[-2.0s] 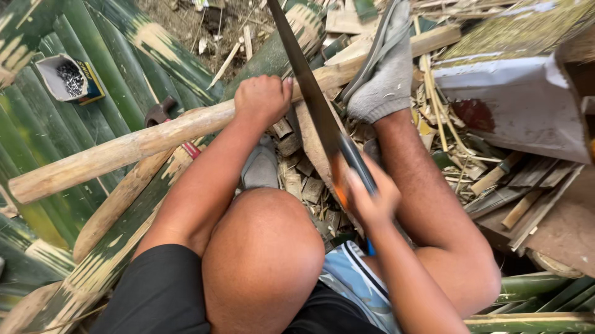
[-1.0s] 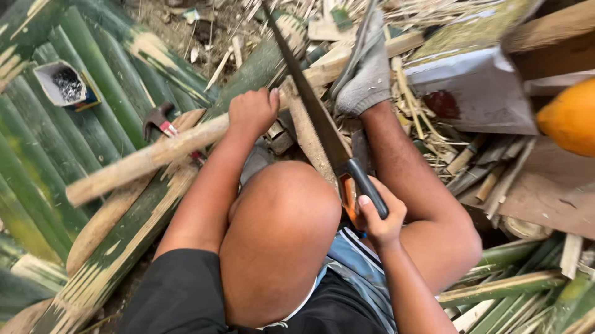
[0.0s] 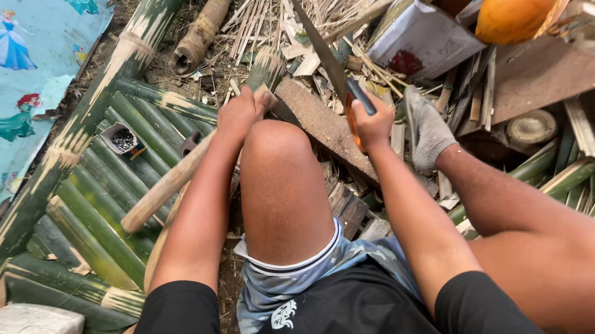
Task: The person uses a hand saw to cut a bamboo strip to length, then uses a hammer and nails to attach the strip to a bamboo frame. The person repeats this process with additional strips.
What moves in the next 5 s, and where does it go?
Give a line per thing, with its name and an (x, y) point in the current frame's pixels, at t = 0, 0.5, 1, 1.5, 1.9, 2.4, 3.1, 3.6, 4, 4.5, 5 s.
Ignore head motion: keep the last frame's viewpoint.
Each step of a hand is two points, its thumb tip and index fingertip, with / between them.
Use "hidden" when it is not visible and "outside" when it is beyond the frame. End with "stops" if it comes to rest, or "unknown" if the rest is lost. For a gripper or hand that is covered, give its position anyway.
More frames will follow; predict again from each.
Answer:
hand saw with orange handle: (335, 72) (370, 70) (363, 88) stops
pale bamboo strip: (191, 164) outside (278, 76) (281, 171) (280, 210) (277, 208) (280, 209) (279, 209) (280, 209) (281, 208) (281, 215)
machete with blue handle: (365, 154) (365, 154) (365, 154) (366, 155) (369, 165) (329, 133) (292, 128) (306, 124) (408, 89) (394, 81) (399, 73)
left hand: (267, 95)/(248, 99) (256, 27)/outside unknown
right hand: (355, 107)/(353, 98) (359, 108)/(371, 87) (307, 124)/(304, 125) (367, 177)/(382, 160) (377, 195)/(393, 183) (331, 155)/(336, 146) (310, 155)/(316, 145) (309, 150)/(311, 153) (317, 150)/(321, 144) (320, 148)/(322, 143) (325, 148)/(325, 144)

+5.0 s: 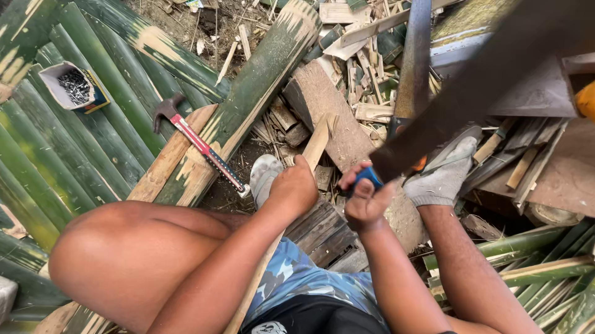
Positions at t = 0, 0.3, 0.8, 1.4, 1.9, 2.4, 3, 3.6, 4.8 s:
pale bamboo strip: (277, 237) (291, 197) (293, 186) (291, 192) (280, 229) (279, 212) (287, 233) (330, 227) (321, 227)
machete with blue handle: (470, 93) (329, 108) (330, 98) (386, 85) (338, 104) (341, 121) (347, 122) (348, 103) (348, 113)
left hand: (306, 181)/(298, 169) (304, 178)/(290, 154) (303, 180)/(289, 154) (304, 182)/(289, 157) (309, 191)/(291, 173) (315, 129)/(311, 143) (330, 152)/(328, 164) (343, 153)/(348, 170) (343, 157)/(343, 174)
right hand: (356, 180)/(355, 169) (334, 161)/(341, 159) (335, 162)/(341, 160) (338, 165)/(343, 160) (334, 159)/(337, 165) (341, 171)/(348, 164) (344, 172)/(350, 163) (342, 169)/(349, 163) (340, 177)/(349, 172)

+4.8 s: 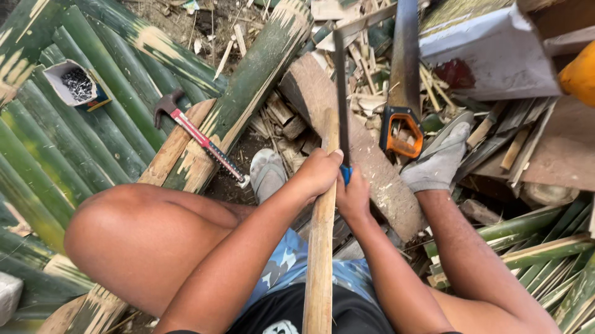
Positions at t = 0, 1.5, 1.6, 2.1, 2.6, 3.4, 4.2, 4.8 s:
pale bamboo strip: (322, 223) (274, 223) (264, 219) (287, 231) (295, 212) (298, 216) (285, 214) (281, 212)
machete with blue handle: (342, 107) (350, 112) (355, 119) (348, 110) (341, 91) (345, 96) (364, 95) (333, 99)
left hand: (339, 151)/(341, 169) (335, 153)/(324, 157) (335, 143)/(323, 150) (337, 151)/(324, 159) (335, 145)/(322, 149) (333, 147)/(319, 152) (322, 150)/(305, 150) (317, 160)/(297, 143)
right hand: (337, 172)/(346, 167) (344, 161)/(348, 165) (347, 156)/(352, 160) (344, 159)/(350, 160) (339, 150)/(347, 148) (341, 149)/(344, 145) (340, 147)/(344, 147) (332, 144)/(340, 147)

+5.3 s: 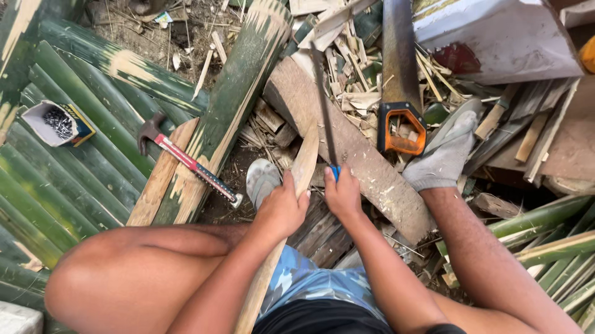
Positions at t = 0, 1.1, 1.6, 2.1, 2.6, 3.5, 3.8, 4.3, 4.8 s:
pale bamboo strip: (277, 243) (279, 240) (279, 239) (276, 240) (227, 233) (237, 246) (332, 259) (151, 51) (191, 79)
machete with blue handle: (325, 116) (317, 112) (322, 113) (316, 104) (328, 120) (337, 140) (450, 86) (341, 124) (344, 129)
left hand: (307, 190)/(285, 168) (308, 192)/(286, 167) (308, 188)/(287, 166) (308, 191)/(282, 161) (311, 184)/(296, 162) (333, 199)/(321, 177) (381, 246)/(364, 215) (213, 45)/(132, 20) (272, 100)/(228, 78)
right hand: (328, 164)/(335, 163) (328, 165)/(336, 166) (328, 162)/(333, 163) (324, 156)/(329, 162) (366, 184)/(377, 177) (389, 195)/(399, 191) (442, 158)/(444, 153) (356, 168)/(361, 168) (354, 181)/(363, 177)

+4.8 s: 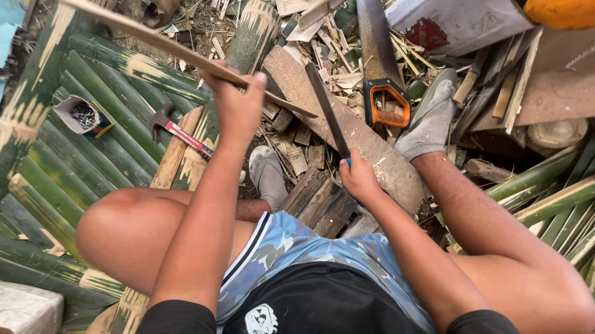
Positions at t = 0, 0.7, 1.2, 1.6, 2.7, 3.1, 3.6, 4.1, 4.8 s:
pale bamboo strip: (191, 58) (237, 61) (237, 49) (207, 52) (185, 55) (144, 68) (143, 79) (225, 50) (266, 51)
machete with blue handle: (328, 113) (309, 102) (302, 104) (334, 73) (295, 98) (395, 53) (323, 76) (310, 106) (322, 83)
left hand: (256, 74)/(221, 59) (276, 74)/(234, 56) (277, 75)/(239, 62) (264, 71)/(222, 68) (255, 74)/(218, 77) (236, 75)/(208, 86) (235, 83)/(210, 96) (276, 81)/(254, 72) (300, 86)/(282, 74)
right hand: (341, 159)/(350, 157) (326, 147)/(332, 146) (321, 144)/(328, 143) (329, 139)/(334, 137) (316, 141)/(322, 140) (335, 131)/(336, 128) (322, 143)/(327, 141) (329, 150)/(336, 147) (336, 153)/(341, 146)

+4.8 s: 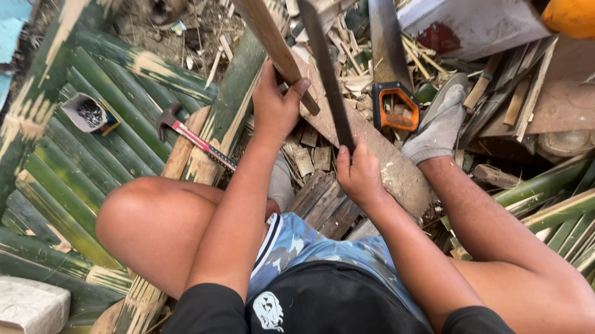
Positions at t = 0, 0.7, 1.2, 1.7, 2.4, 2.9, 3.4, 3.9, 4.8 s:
pale bamboo strip: (274, 45) (271, 50) (248, 53) (245, 46) (246, 48) (218, 44) (200, 37) (175, 42) (220, 119)
machete with blue handle: (329, 79) (351, 77) (309, 97) (312, 78) (310, 95) (310, 99) (311, 103) (314, 101) (324, 110)
left hand: (308, 81)/(290, 68) (306, 81)/(286, 69) (290, 76)/(270, 69) (287, 72)/(264, 62) (282, 66)/(255, 60) (274, 66)/(244, 60) (267, 64)/(243, 68) (255, 69)/(233, 77) (232, 103)/(235, 108)
right hand: (342, 150)/(347, 143) (346, 147)/(352, 143) (334, 143)/(340, 138) (334, 138)/(342, 135) (332, 142)/(338, 139) (330, 142)/(337, 138) (329, 142)/(336, 138) (333, 148)/(340, 146) (342, 150)/(348, 148)

